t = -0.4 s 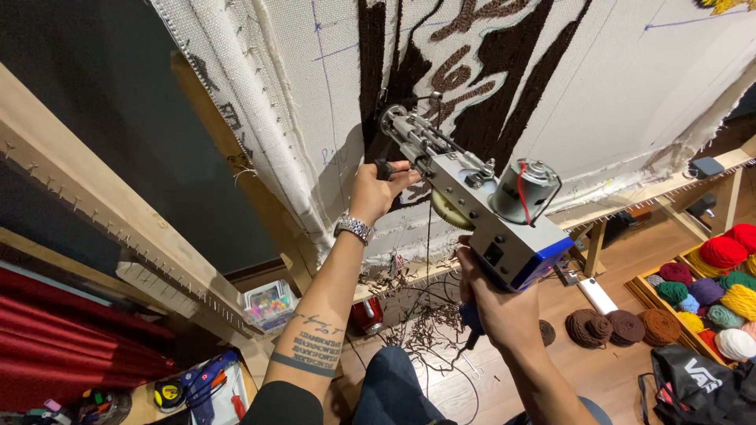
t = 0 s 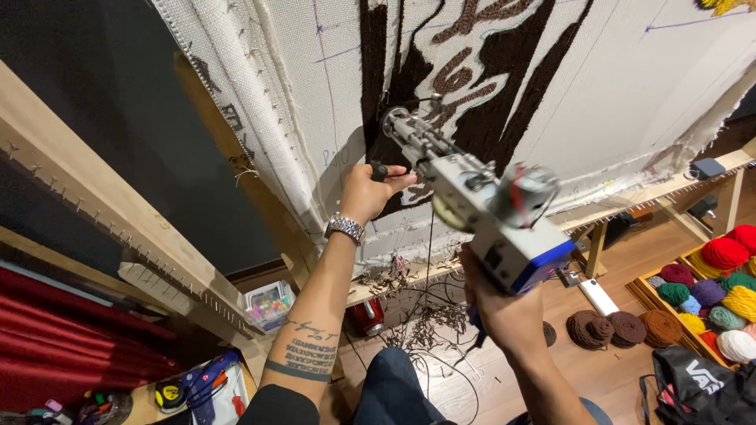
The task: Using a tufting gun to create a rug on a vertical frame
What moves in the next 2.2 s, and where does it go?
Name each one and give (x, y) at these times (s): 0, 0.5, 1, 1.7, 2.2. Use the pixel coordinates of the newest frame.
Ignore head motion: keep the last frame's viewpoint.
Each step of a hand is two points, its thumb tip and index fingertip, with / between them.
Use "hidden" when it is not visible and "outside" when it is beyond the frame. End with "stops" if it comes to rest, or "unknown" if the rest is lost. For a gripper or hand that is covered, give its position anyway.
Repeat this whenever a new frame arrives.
silver and blue tufting gun: (484, 209) (483, 207) (487, 201) (539, 226) (572, 233)
left hand: (415, 178)/(404, 174) (413, 173)/(400, 172) (415, 165)/(401, 164) (460, 194)/(458, 178) (482, 198)/(484, 202)
right hand: (463, 256)/(469, 270) (464, 269)/(468, 265) (464, 260)/(460, 256) (525, 281)/(520, 267) (552, 287)/(548, 276)

